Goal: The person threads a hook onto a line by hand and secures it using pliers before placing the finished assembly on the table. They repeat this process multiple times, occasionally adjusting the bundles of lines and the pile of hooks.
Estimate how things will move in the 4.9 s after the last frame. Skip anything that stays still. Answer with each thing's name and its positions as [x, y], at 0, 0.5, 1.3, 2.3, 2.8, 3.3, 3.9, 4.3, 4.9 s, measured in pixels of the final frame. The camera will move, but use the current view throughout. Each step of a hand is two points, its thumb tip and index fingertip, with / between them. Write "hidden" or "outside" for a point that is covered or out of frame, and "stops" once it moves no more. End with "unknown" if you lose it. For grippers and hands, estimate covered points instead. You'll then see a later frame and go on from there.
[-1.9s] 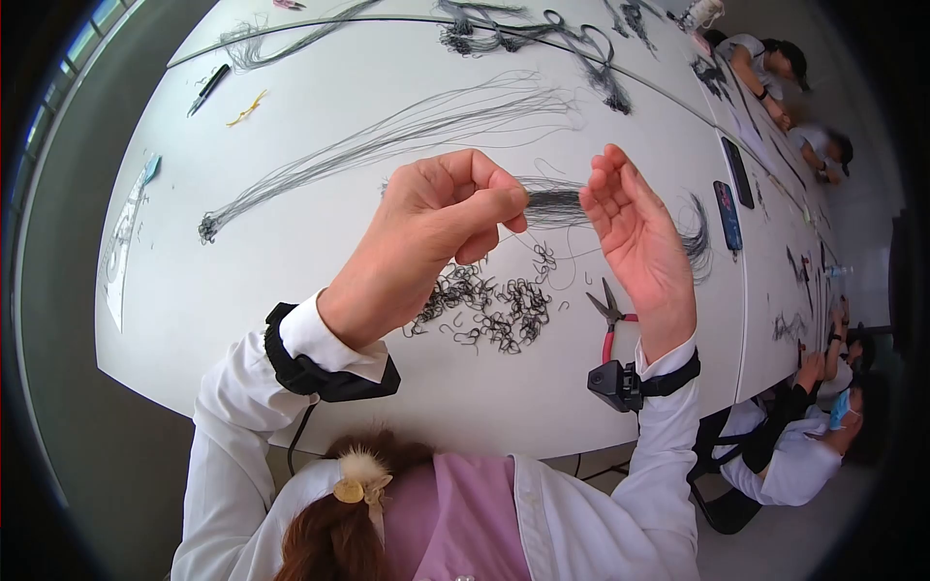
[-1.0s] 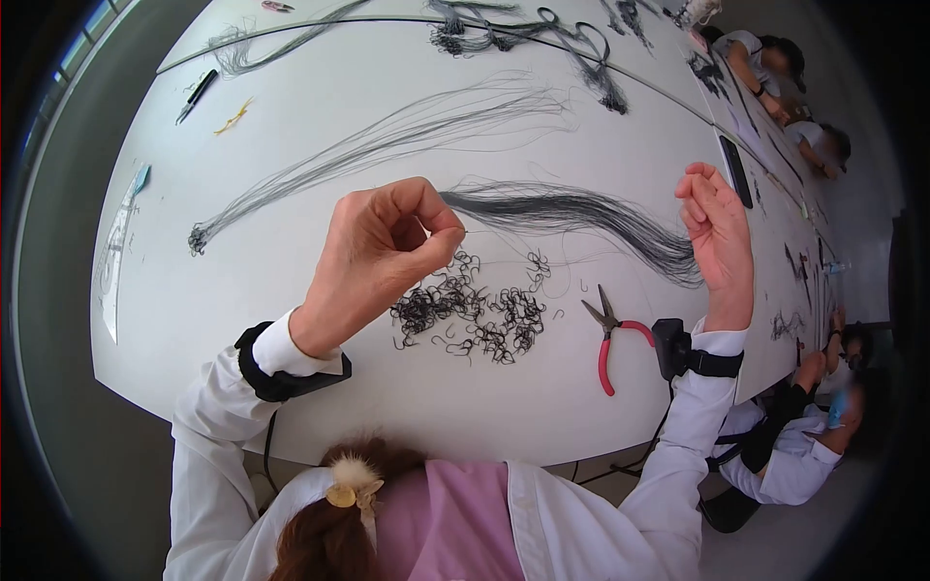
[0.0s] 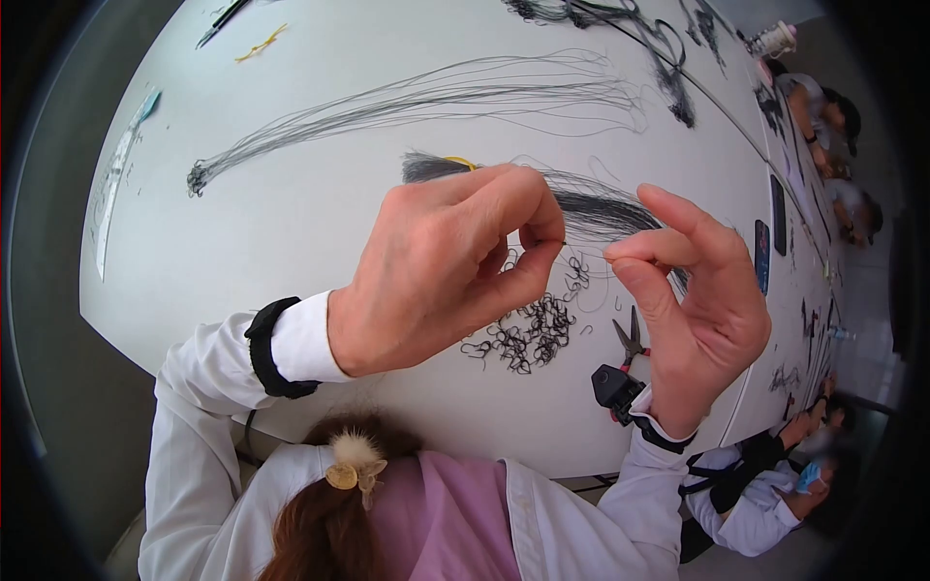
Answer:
small dark fishing hook: [561, 243] [565, 250] [571, 258] [570, 259] [572, 265] [569, 281] [582, 313] [548, 220] [576, 343]
single thin dark fishing line: [596, 257] [579, 259] [577, 267] [576, 264] [593, 266] [606, 284] [589, 281] [545, 279] [572, 288]
left hand: [522, 248]/[529, 241] [530, 259]/[542, 249] [512, 264]/[531, 260] [536, 265]/[541, 257] [530, 265]/[534, 263] [526, 278]/[532, 283] [534, 309]/[546, 314] [485, 223]/[515, 224] [524, 329]/[557, 339]
right hand: [624, 262]/[643, 201] [595, 255]/[646, 191] [575, 270]/[575, 220] [574, 254]/[577, 259] [606, 272]/[610, 256] [639, 325]/[637, 276] [604, 236]/[595, 237] [563, 343]/[559, 339] [588, 253]/[588, 245]

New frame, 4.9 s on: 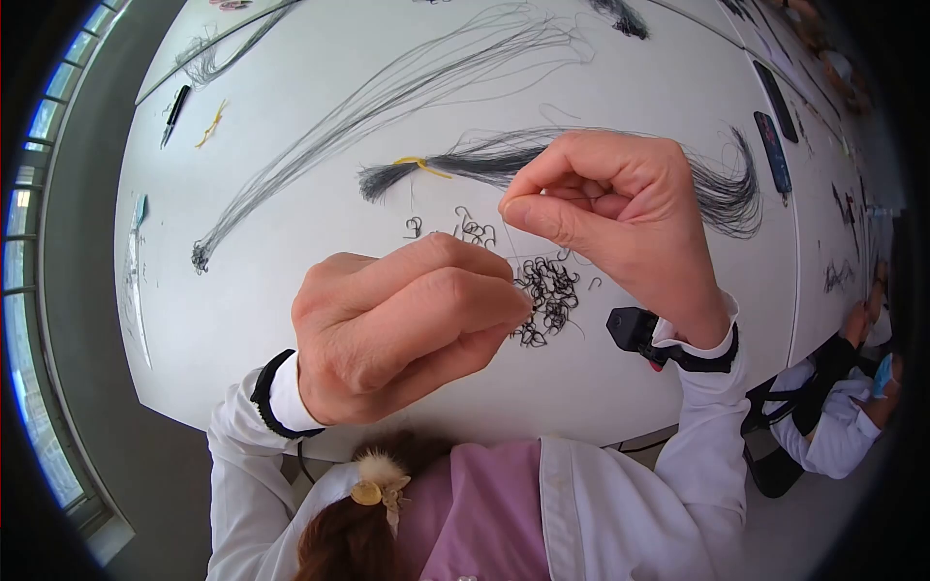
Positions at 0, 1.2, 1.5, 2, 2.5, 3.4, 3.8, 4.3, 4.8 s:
small dark fishing hook: [529, 308] [465, 212] [476, 215] [466, 219] [497, 245] [478, 235] [466, 231] [485, 236] [492, 236]
single thin dark fishing line: [513, 250] [463, 231] [495, 225] [471, 245] [497, 238] [506, 263] [489, 246] [494, 243] [499, 243]
left hand: [472, 308]/[496, 310] [425, 232]/[419, 229] [434, 226]/[429, 218] [430, 240]/[426, 231] [460, 263]/[451, 255] [434, 249]/[432, 241] [422, 243]/[420, 235] [435, 252]/[434, 245] [436, 247]/[442, 237]
right hand: [528, 206]/[523, 198] [472, 239]/[478, 236] [468, 263]/[474, 259] [520, 267]/[480, 254] [522, 242]/[512, 204] [488, 266]/[485, 242] [483, 274]/[470, 236] [499, 249]/[503, 220] [505, 236]/[504, 222]

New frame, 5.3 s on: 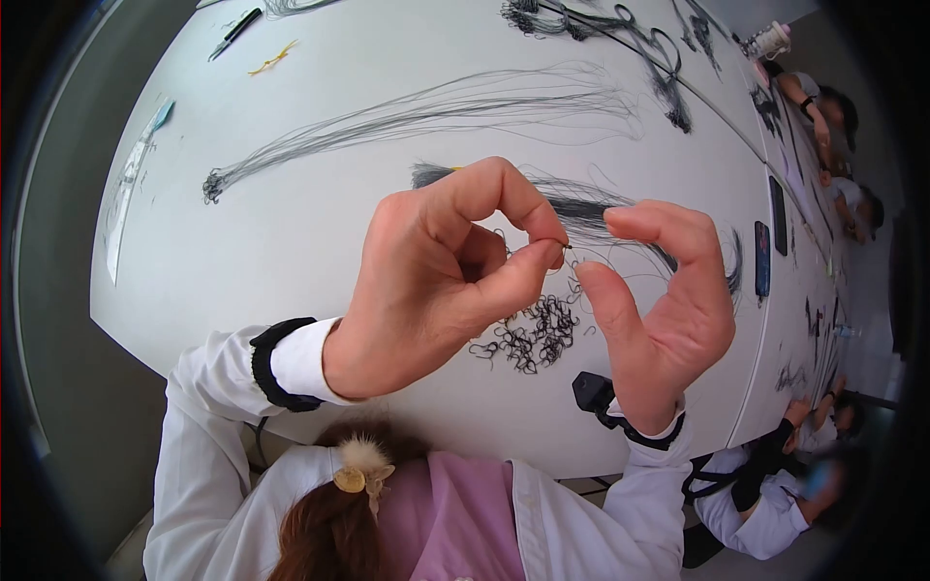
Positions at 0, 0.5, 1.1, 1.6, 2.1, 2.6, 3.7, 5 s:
small dark fishing hook: [565, 245] [558, 228] [578, 277] [585, 274] [576, 254] [580, 268] [574, 257] [579, 280]
single thin dark fishing line: [573, 267] [553, 248] [582, 282] [586, 266] [584, 278] [577, 282] [577, 274] [579, 272]
left hand: [532, 256]/[528, 248] [530, 232]/[525, 230] [530, 278]/[539, 274] [532, 276]/[542, 275] [524, 260]/[540, 253] [527, 273]/[537, 266] [526, 262]/[536, 257] [543, 288]/[538, 279]
right hand: [581, 254]/[610, 241] [562, 278]/[571, 263] [589, 288]/[609, 277] [602, 259]/[610, 250] [563, 287]/[576, 274] [586, 294]/[607, 288] [566, 271]/[565, 270] [590, 270]/[615, 261]

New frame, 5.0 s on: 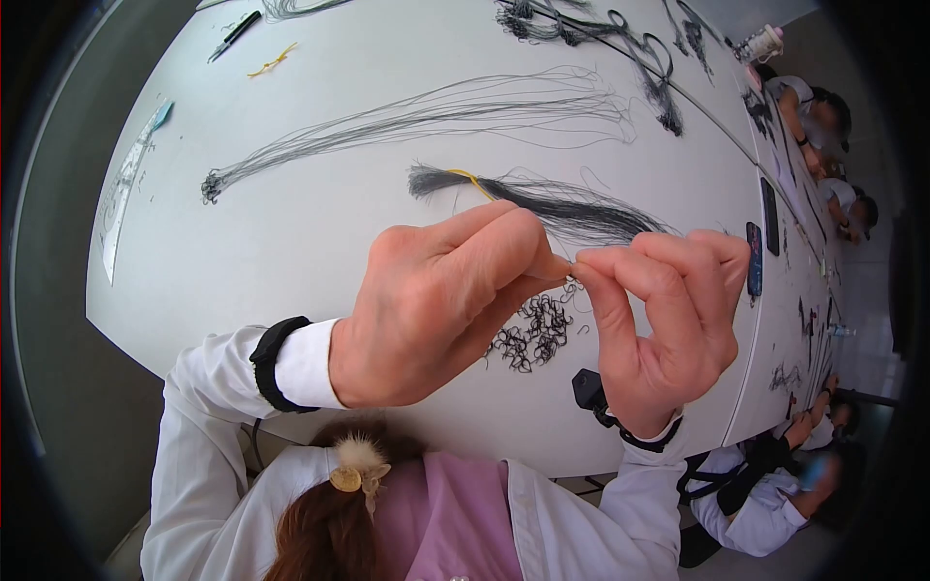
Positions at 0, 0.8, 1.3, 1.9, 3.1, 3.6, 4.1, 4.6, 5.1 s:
small dark fishing hook: [571, 275] [573, 288] [572, 276] [572, 263] [531, 190] [529, 192] [547, 214] [545, 211] [559, 239]
single thin dark fishing line: [571, 267] [570, 284] [569, 280] [575, 270] [545, 245] [533, 243] [536, 249] [531, 258] [558, 260]
left hand: [536, 283]/[531, 273] [521, 287]/[534, 284] [529, 274]/[542, 274] [532, 265]/[534, 258] [515, 194]/[514, 193] [509, 192]/[506, 195] [521, 217]/[513, 219] [516, 209]/[505, 206] [513, 246]/[515, 248]
right hand: [581, 265]/[605, 256] [575, 274]/[581, 275] [565, 270]/[560, 271] [579, 265]/[591, 257] [526, 290]/[525, 278] [556, 294]/[564, 266] [504, 288]/[532, 254] [488, 303]/[491, 251] [577, 303]/[567, 281]

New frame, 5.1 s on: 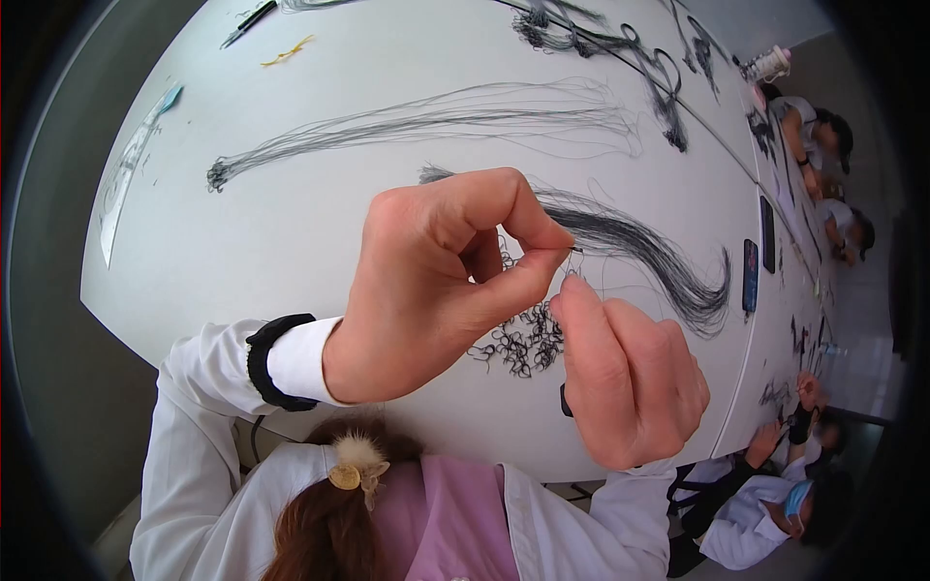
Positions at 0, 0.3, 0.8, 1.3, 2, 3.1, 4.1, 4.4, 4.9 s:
small dark fishing hook: [575, 248] [587, 282] [592, 292] [584, 260] [581, 263] [586, 278] [581, 272] [583, 291] [591, 298]
single thin dark fishing line: [574, 269] [596, 278] [600, 271] [591, 278] [574, 278] [590, 288] [572, 284] [589, 284] [586, 280]
left hand: [530, 252]/[533, 255] [541, 280]/[549, 280] [546, 289]/[549, 289] [547, 274]/[546, 268] [538, 263]/[536, 260] [547, 279]/[540, 285] [540, 270]/[544, 265] [547, 283]/[540, 284] [550, 296]/[537, 296]
right hand: [588, 310]/[583, 289] [600, 284]/[623, 255] [607, 257]/[627, 248] [572, 267]/[576, 264] [588, 310]/[590, 281] [560, 262]/[570, 260] [570, 298]/[590, 286] [592, 285]/[619, 271] [600, 264]/[611, 258]

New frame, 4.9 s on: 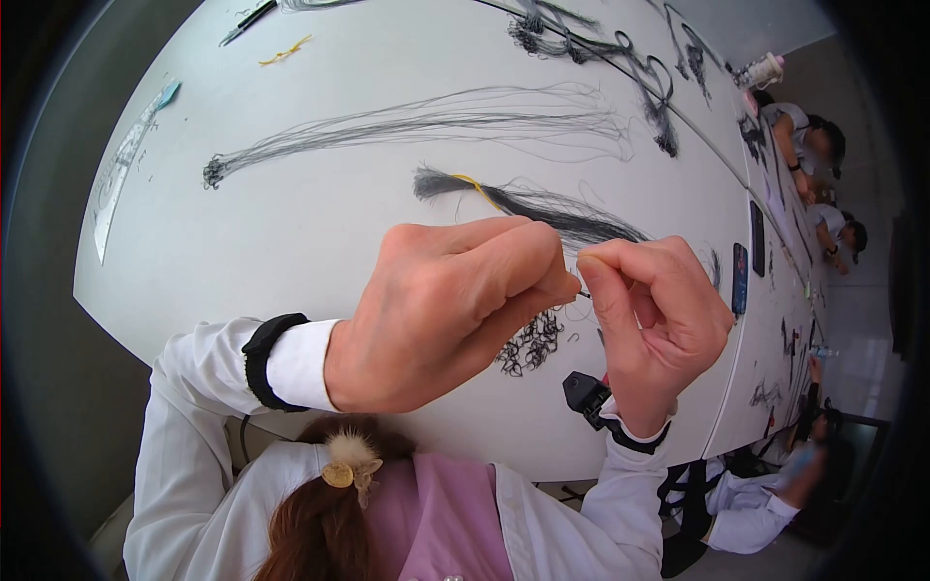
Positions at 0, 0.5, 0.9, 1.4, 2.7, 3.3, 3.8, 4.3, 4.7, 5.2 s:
small dark fishing hook: [583, 293] [581, 276] [566, 243] [536, 174] [638, 250] [638, 257] [635, 248] [624, 249] [626, 247] [625, 255]
single thin dark fishing line: [578, 276] [584, 287] [562, 260] [503, 285] [637, 298] [642, 300] [641, 298] [620, 291] stops
left hand: [543, 292]/[531, 291] [540, 273]/[538, 279] [528, 246]/[529, 241] [524, 176]/[517, 182] [590, 246]/[601, 239] [625, 274]/[615, 254] [630, 256]/[614, 248] [617, 253]/[603, 255] [619, 254]/[602, 256] [611, 269]/[597, 262]

